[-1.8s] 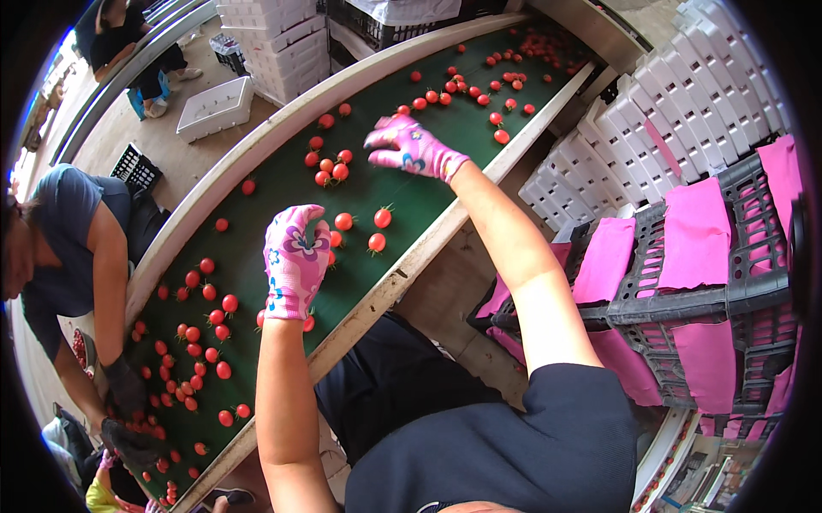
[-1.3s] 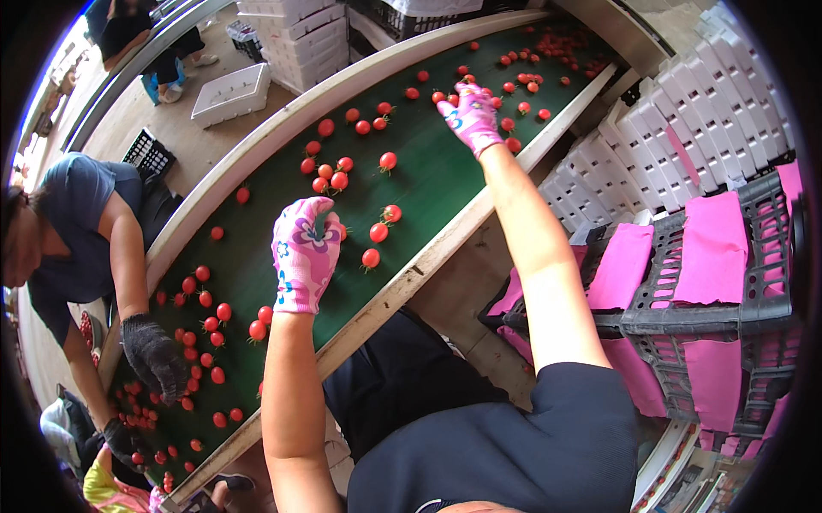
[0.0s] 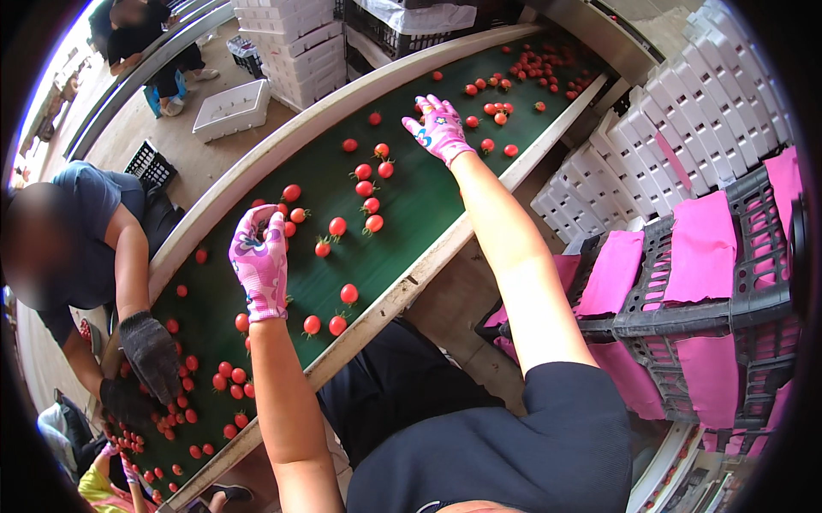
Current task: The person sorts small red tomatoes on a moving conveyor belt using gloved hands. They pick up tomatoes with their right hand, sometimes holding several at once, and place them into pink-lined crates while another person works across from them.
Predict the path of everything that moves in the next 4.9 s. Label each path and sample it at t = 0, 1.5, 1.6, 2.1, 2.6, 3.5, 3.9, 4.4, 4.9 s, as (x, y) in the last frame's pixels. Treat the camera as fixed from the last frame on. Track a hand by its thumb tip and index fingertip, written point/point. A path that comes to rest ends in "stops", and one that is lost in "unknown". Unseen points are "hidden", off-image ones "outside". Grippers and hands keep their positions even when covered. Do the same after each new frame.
left hand: (280, 214)/(280, 210) (299, 218)/(296, 207) (299, 217)/(296, 208) (300, 204)/(300, 202) (332, 185)/(325, 188) (333, 190)/(330, 190) (343, 189)/(339, 188) (349, 190)/(347, 185) (298, 204)/(291, 193)
right hand: (402, 122)/(418, 100) (436, 127)/(438, 124) (437, 125)/(439, 126) (453, 119)/(451, 115) (460, 108)/(461, 103) (465, 107)/(467, 96) (449, 123)/(447, 108) (452, 115)/(451, 112) (423, 137)/(421, 114)

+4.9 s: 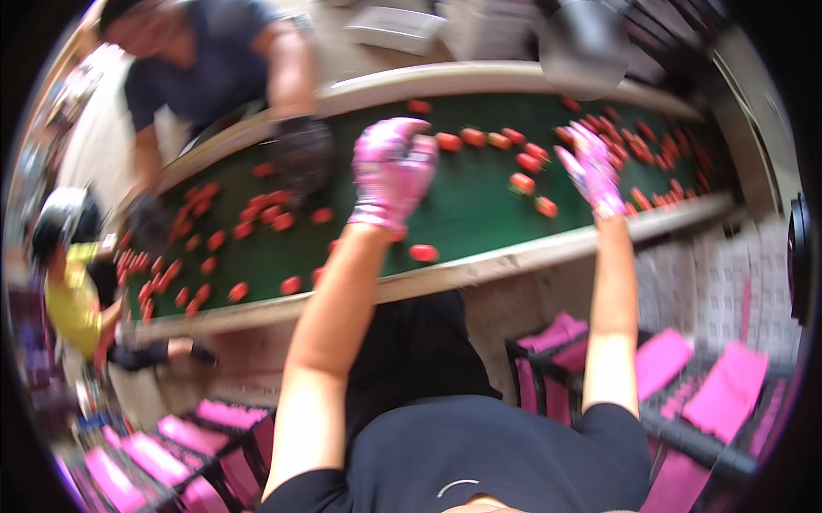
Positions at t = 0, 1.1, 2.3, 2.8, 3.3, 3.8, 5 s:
bunch of small red tomatoes: hidden hidden hidden (407, 143) (436, 155) (450, 158) (448, 162)
left hand: (425, 139)/(423, 125) (560, 388)/(588, 394) (511, 179)/(517, 153) (398, 111)/(407, 103) (432, 125)/(447, 119) (448, 127)/(460, 122) (453, 132)/(464, 128)
right hand: (562, 149)/(571, 128) (544, 183)/(543, 162) (507, 171)/(515, 155) (483, 188)/(485, 166) (531, 154)/(537, 141) (560, 187)/(579, 163) (523, 155)/(540, 131)

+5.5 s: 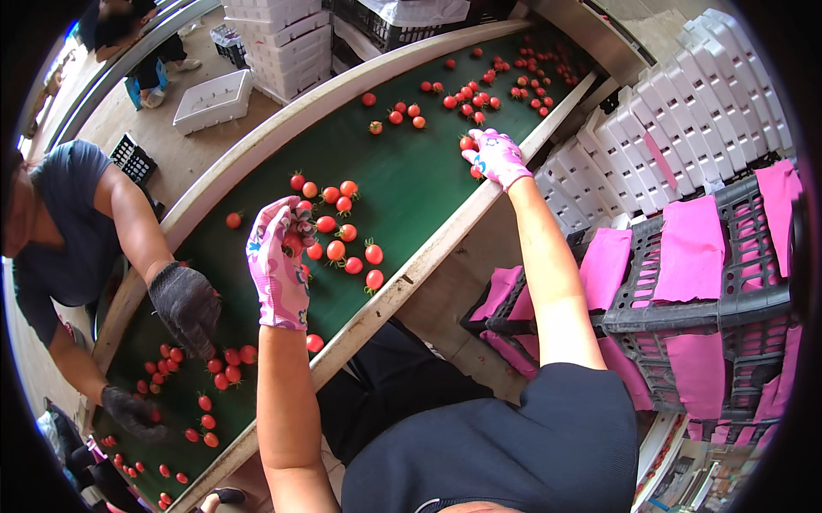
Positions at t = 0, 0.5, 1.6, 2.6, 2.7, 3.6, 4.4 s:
bunch of small red tomatoes: (294, 240) (317, 244) (321, 236) (289, 235) (287, 236) (308, 233) hidden
small red tomato: (467, 144) (396, 158) (314, 226) hidden hidden hidden hidden
left hand: (283, 212)/(293, 199) (315, 216)/(326, 208) (292, 203)/(323, 196) (267, 208)/(291, 196) (269, 212)/(289, 196) (293, 205)/(313, 191) (531, 370)/(612, 312)
right hand: (466, 155)/(474, 134) (398, 169)/(402, 154) (317, 207)/(303, 180) (353, 218)/(350, 204) (379, 174)/(377, 156) (393, 114)/(399, 101) (431, 137)/(454, 110)

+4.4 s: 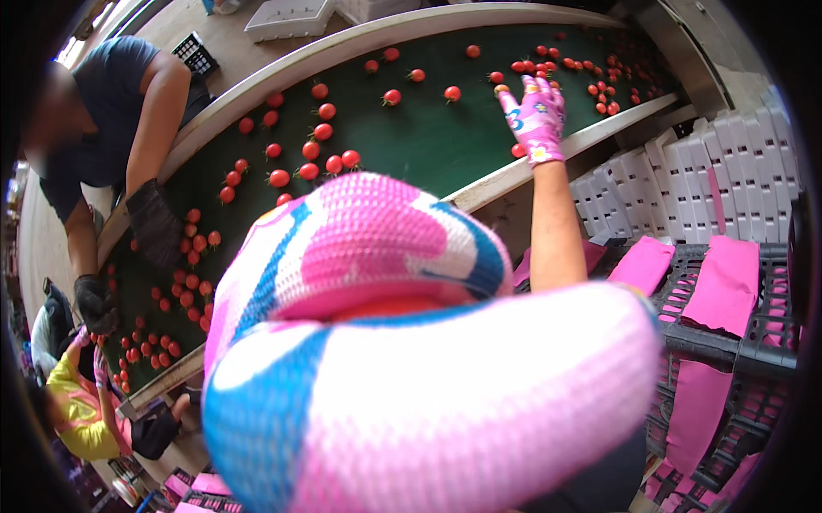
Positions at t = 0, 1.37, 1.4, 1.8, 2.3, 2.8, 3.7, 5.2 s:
bunch of small red tomatoes: hidden (359, 156) (358, 156) (337, 137) (336, 131) (333, 130) (335, 138) (295, 125)
small red tomato with stem: hidden (437, 69) (430, 69) (335, 110) (328, 109) hidden hidden hidden
left hand: (595, 292)/(705, 214) (364, 122)/(364, 102) (364, 122)/(365, 102) (319, 106)/(351, 97) (312, 97)/(347, 99) (314, 99)/(347, 95) (315, 105)/(348, 103) (258, 114)/(290, 89)
right hand: (505, 89)/(533, 71) (440, 90)/(436, 75) (433, 89)/(430, 76) (362, 117)/(361, 79) (515, 100)/(531, 76) (494, 76)/(512, 61) (515, 74)/(520, 69) (299, 99)/(303, 74)

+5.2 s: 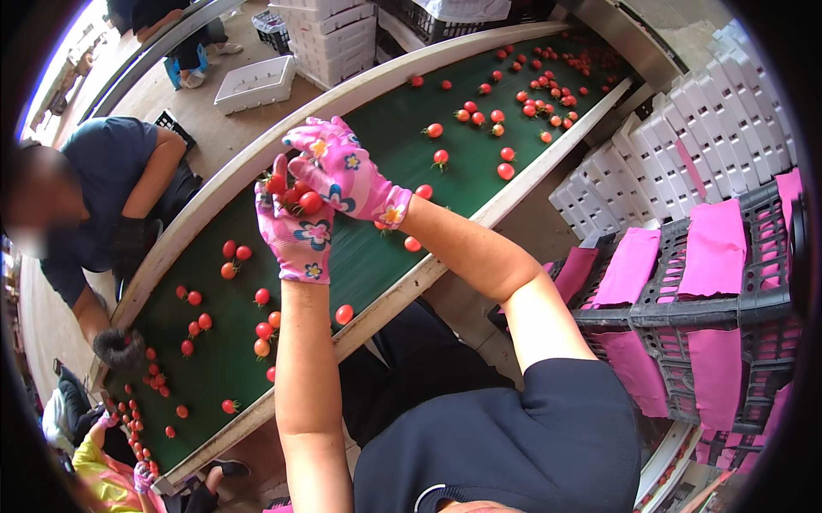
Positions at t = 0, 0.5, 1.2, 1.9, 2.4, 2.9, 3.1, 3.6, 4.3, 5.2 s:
bunch of small red tomatoes: (293, 194) (295, 191) (290, 196) (297, 195) (318, 193) (317, 194) (322, 192) (314, 198) (325, 192) (286, 193)
small red tomato: hidden hidden hidden hidden (461, 69) (456, 66) (459, 121) (460, 290) hidden hidden
left hand: (257, 187)/(283, 159) (260, 184)/(283, 159) (255, 186)/(278, 164) (263, 185)/(286, 161) (279, 179)/(312, 160) (281, 180)/(311, 160) (287, 175)/(316, 155) (285, 177)/(309, 163) (293, 172)/(319, 156) (248, 183)/(275, 159)
right hand: (295, 169)/(294, 145) (413, 168)/(410, 144) (447, 156)/(448, 133) (465, 109)/(465, 99) (456, 71)/(468, 63) (468, 56)/(454, 58) (563, 220)/(543, 215) (470, 305)/(452, 293) (448, 139)/(444, 119) (439, 104)/(437, 94)

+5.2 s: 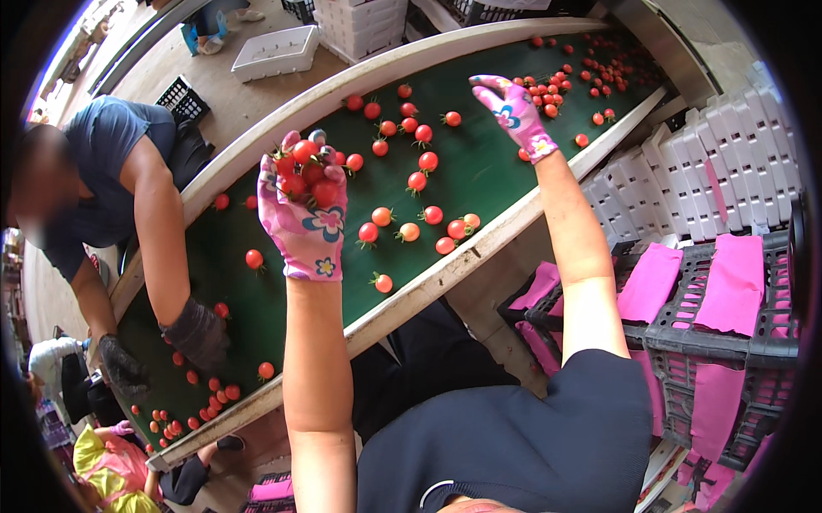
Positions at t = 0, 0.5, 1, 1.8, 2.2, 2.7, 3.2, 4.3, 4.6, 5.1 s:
bunch of small red tomatoes: (306, 173) (296, 177) (298, 178) (343, 168) (391, 127) (389, 117) (377, 106) (151, 206) (185, 202) (185, 202)
left hand: (265, 161)/(296, 135) (262, 162)/(289, 136) (264, 163)/(292, 137) (288, 151)/(309, 137) (341, 124)/(360, 116) (334, 117)/(353, 113) (310, 119)/(333, 106) (113, 212)/(123, 206) (147, 193)/(146, 202) (146, 171)/(149, 179)
right hand: (475, 90)/(472, 79) (562, 98)/(564, 94) (512, 105)/(516, 94) (471, 62)/(474, 51) (452, 98)/(434, 92) (464, 128)/(455, 106) (454, 159)/(443, 149) (455, 156)/(452, 151) (464, 156)/(461, 152) (474, 159)/(467, 152)

